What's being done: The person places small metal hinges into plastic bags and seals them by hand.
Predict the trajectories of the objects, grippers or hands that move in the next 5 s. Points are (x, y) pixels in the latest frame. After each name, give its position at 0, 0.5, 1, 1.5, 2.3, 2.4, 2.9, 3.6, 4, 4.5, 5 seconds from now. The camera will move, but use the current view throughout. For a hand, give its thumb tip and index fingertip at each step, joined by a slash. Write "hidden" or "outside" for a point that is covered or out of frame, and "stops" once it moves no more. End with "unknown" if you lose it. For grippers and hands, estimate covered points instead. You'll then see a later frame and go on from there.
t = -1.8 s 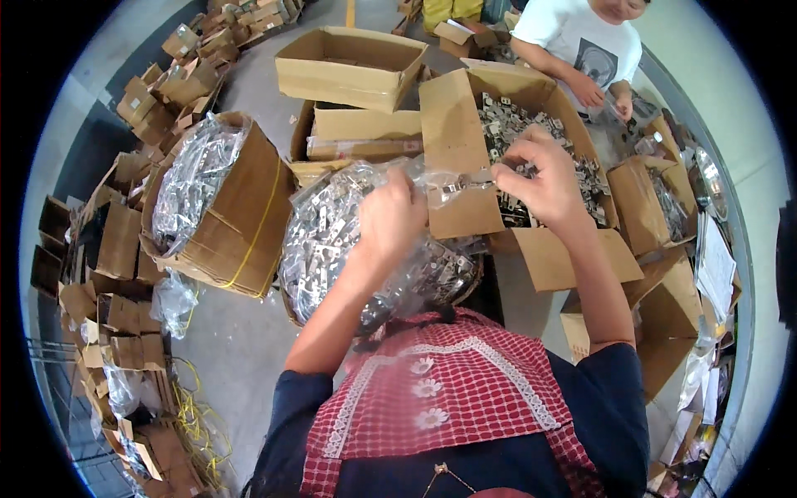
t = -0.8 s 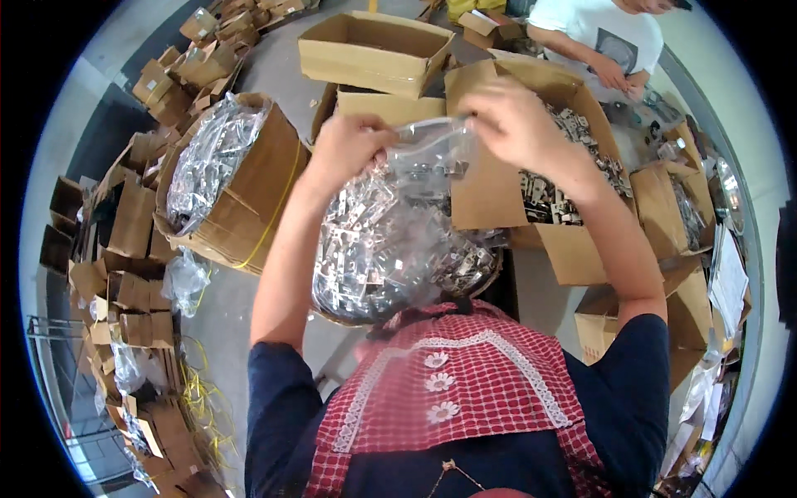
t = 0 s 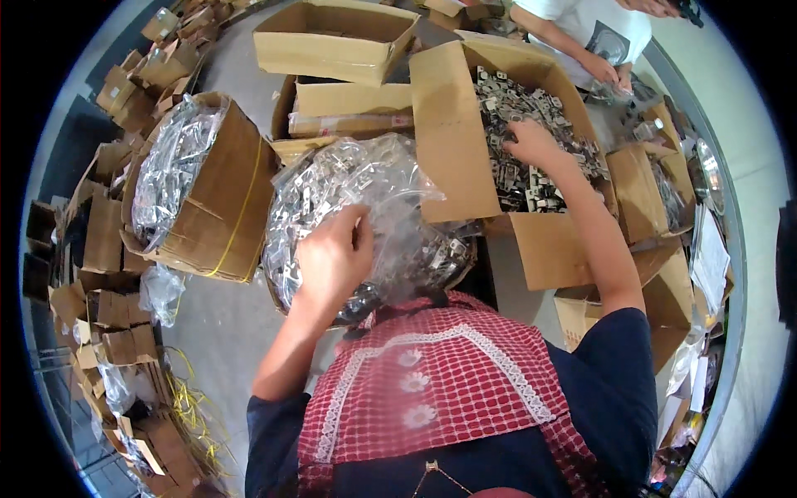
clear zip plastic bag: (396, 197) (384, 207) (374, 176) (358, 167) (344, 114) (374, 157) (384, 228) (392, 227) (388, 231) (375, 225) (379, 228)
metal hinge: hidden (516, 145) (423, 115) (343, 143) hidden hidden hidden hidden hidden hidden hidden
metal hinge: hidden hidden hidden hidden hidden hidden hidden (542, 179) (486, 177) (402, 232) (391, 230)
left hand: (362, 223)/(361, 215) (353, 231)/(350, 222) (328, 178)/(325, 177) (324, 155)/(322, 159) (295, 108)/(295, 112) (345, 171)/(338, 168) (383, 265)/(376, 260) (361, 255)/(355, 252) (361, 249)/(352, 248) (373, 252)/(366, 250) (369, 253)/(364, 251)
right hand: (504, 148)/(507, 133) (515, 163)/(516, 146) (470, 90)/(471, 74) (371, 124)/(356, 123) (385, 79)/(384, 72) (425, 139)/(428, 130) (516, 189)/(521, 182) (545, 162)/(546, 157) (527, 163)/(530, 162) (424, 208)/(435, 216) (403, 206)/(409, 211)

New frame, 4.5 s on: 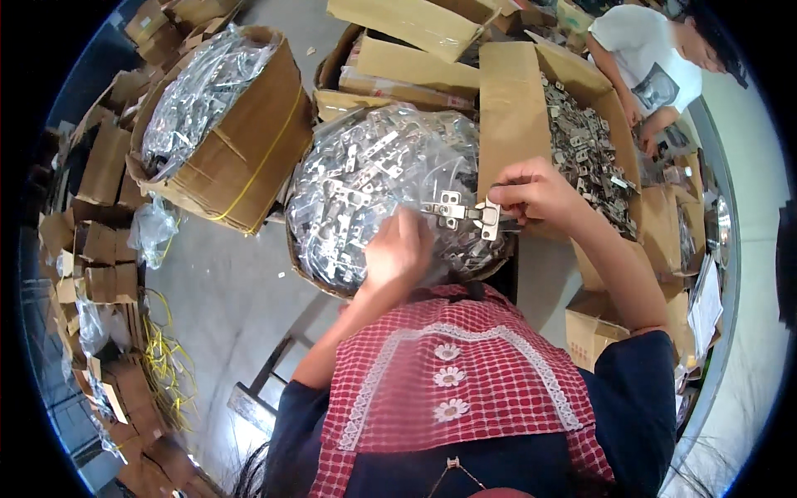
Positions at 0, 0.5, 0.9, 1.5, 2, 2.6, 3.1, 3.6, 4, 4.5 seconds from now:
clear zip plastic bag: (430, 199) (433, 203) (439, 200) (435, 204) (436, 226) (437, 202) (423, 203) (424, 209) (430, 201) (425, 203)
metal hinge: (463, 213) (447, 208) (453, 211) (441, 204) (446, 232) hidden hidden hidden hidden hidden
left hand: (420, 226)/(415, 222) (415, 226)/(412, 223) (420, 225)/(410, 221) (410, 230)/(399, 226) (407, 228)/(401, 224) (425, 228)/(419, 223) (413, 225)/(405, 222) (386, 213)/(388, 207) (389, 232)/(392, 226) (394, 231)/(395, 225)
right hand: (493, 195)/(499, 205) (467, 187)/(469, 194) (468, 213)/(472, 185) (428, 211)/(426, 234) (462, 260)/(474, 258) (438, 211)/(449, 211) (423, 206)/(432, 202) (456, 197)/(462, 189) (442, 152)/(452, 155) (427, 155)/(433, 158)

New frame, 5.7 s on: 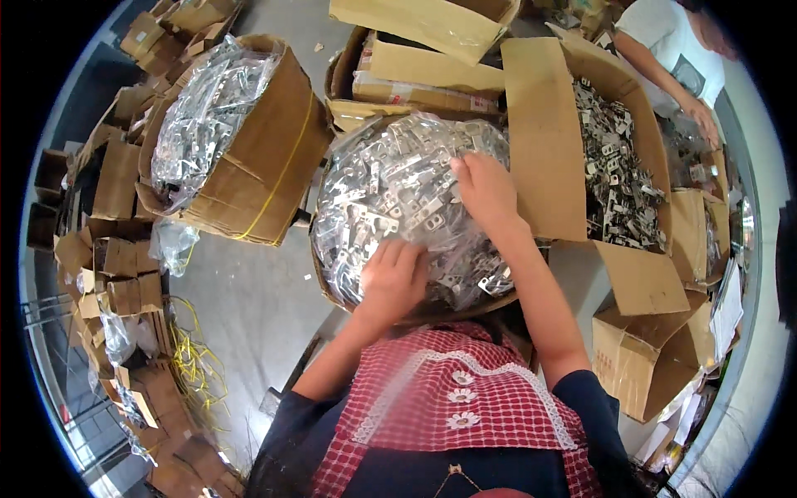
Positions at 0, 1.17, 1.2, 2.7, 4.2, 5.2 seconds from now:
clear zip plastic bag: (448, 224) (478, 326) (485, 325) (516, 304) (480, 273) (192, 126)
left hand: (421, 256)/(422, 251) (468, 248)/(447, 230) (478, 251)/(459, 230) (516, 253)/(524, 254) (409, 202)/(416, 195) (192, 142)/(195, 135)
right hand: (461, 165)/(464, 170) (512, 267)/(531, 249) (523, 264)/(541, 253) (540, 245)/(562, 238) (557, 261)/(562, 246) (676, 300)/(680, 286)

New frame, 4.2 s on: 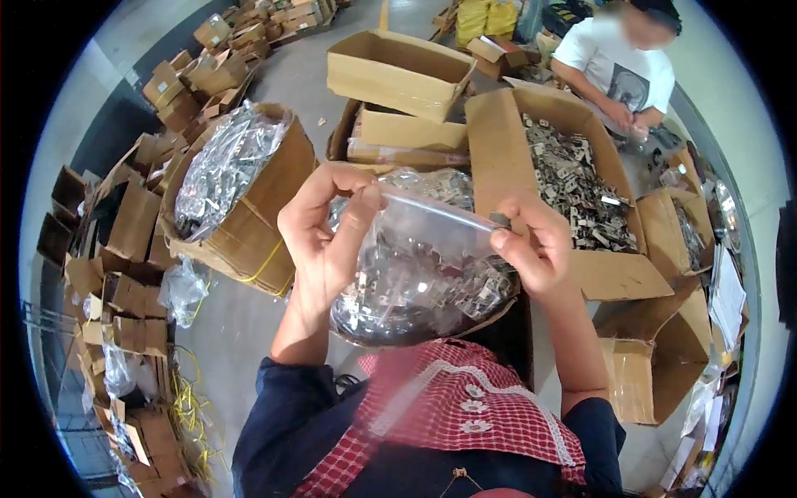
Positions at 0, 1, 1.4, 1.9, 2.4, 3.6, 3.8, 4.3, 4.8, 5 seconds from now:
clear zip plastic bag: (426, 247) (217, 170) hidden hidden hidden hidden hidden hidden hidden hidden
clear zip plastic bag: hidden hidden hidden (640, 352) (656, 289) (507, 282) (501, 281) (483, 213) (438, 157) (445, 168)
left hand: (367, 192)/(372, 188) (216, 183)/(218, 178) (379, 201)/(384, 188) (411, 210)/(420, 207) (524, 262)/(534, 213) (518, 279)/(505, 294) (510, 275)/(505, 295) (495, 267)/(493, 257) (419, 201)/(413, 200) (414, 201)/(406, 195)
right hand: (493, 237)/(497, 226) (659, 292)/(661, 278) (657, 378)/(659, 377) (640, 350)/(641, 352) (679, 311)/(667, 299) (517, 294)/(515, 288) (515, 288)/(513, 288) (511, 258)/(506, 228) (563, 185)/(561, 162) (565, 180)/(558, 169)

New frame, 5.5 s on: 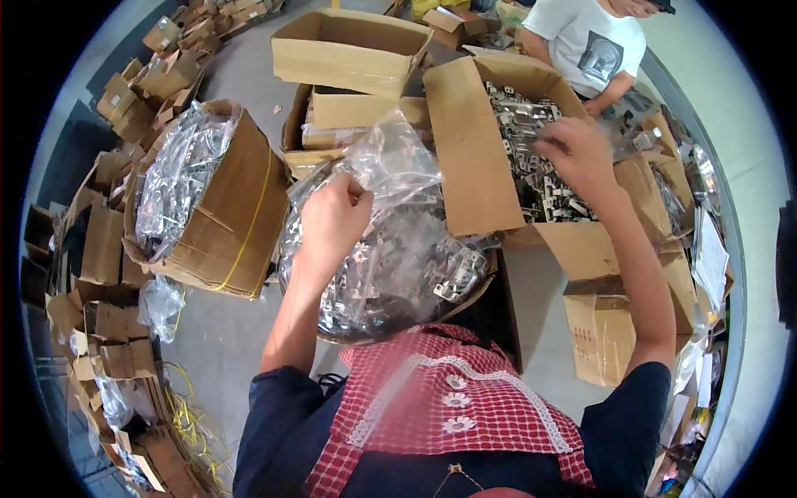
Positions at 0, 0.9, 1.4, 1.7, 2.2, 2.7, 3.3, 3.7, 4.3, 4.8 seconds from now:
clear zip plastic bag: (392, 162) (425, 203) (395, 155) (393, 139) (410, 244) (405, 245) (392, 239) (377, 239) (386, 231) (395, 240)
metal hinge: (528, 137) (435, 216) (402, 177) hidden hidden hidden hidden hidden hidden hidden
metal hinge: hidden hidden hidden hidden (531, 185) (460, 226) (429, 217) (426, 213) (428, 231) (415, 253)
left hand: (368, 195)/(358, 194) (408, 210)/(407, 208) (361, 102)/(362, 113) (356, 129)/(350, 128) (393, 271)/(388, 261) (388, 267)/(376, 262) (374, 273)/(363, 270) (340, 259)/(332, 261) (361, 256)/(351, 258) (383, 263)/(375, 265)
right hand: (541, 150)/(546, 144) (470, 238)/(471, 234) (442, 141)/(442, 130) (464, 97)/(459, 96) (537, 180)/(541, 176) (490, 204)/(492, 200) (440, 235)/(460, 230) (434, 243)/(448, 233) (441, 247)/(453, 241) (440, 282)/(448, 275)

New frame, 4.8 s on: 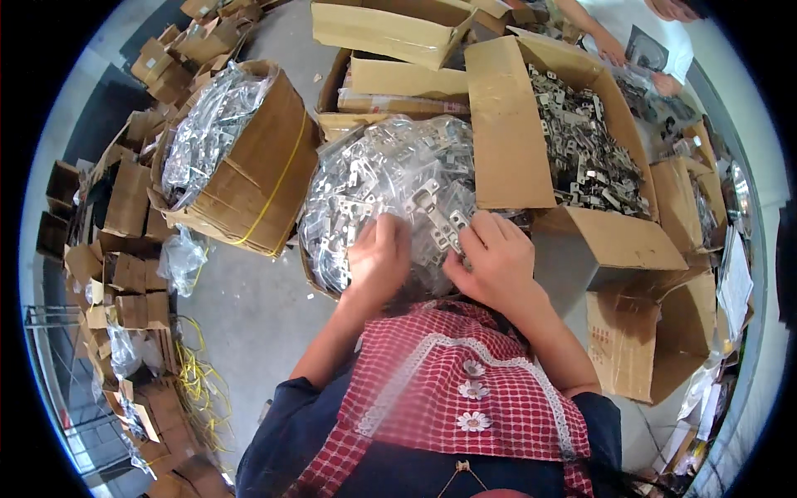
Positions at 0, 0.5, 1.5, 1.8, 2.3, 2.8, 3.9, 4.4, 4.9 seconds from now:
clear zip plastic bag: (421, 205) (424, 203) (443, 211) (440, 212) (439, 212) (444, 215) (437, 223) (436, 205) (437, 218)
metal hinge: hidden hidden hidden (586, 142) (589, 132) (529, 164) (464, 234) (438, 202) hidden
left hand: (406, 228)/(397, 228) (419, 235)/(413, 232) (423, 238)/(416, 232) (428, 250)/(421, 244) (426, 249)/(416, 242) (427, 244)/(418, 238) (427, 246)/(417, 243) (432, 248)/(425, 242) (418, 242)/(418, 232)
right hand: (461, 252)/(470, 245) (438, 224)/(447, 220) (600, 220)/(604, 208) (598, 171)/(592, 160) (601, 140)/(609, 140) (557, 180)/(571, 188) (491, 238)/(498, 241) (458, 221)/(456, 230) (476, 218)/(464, 202)

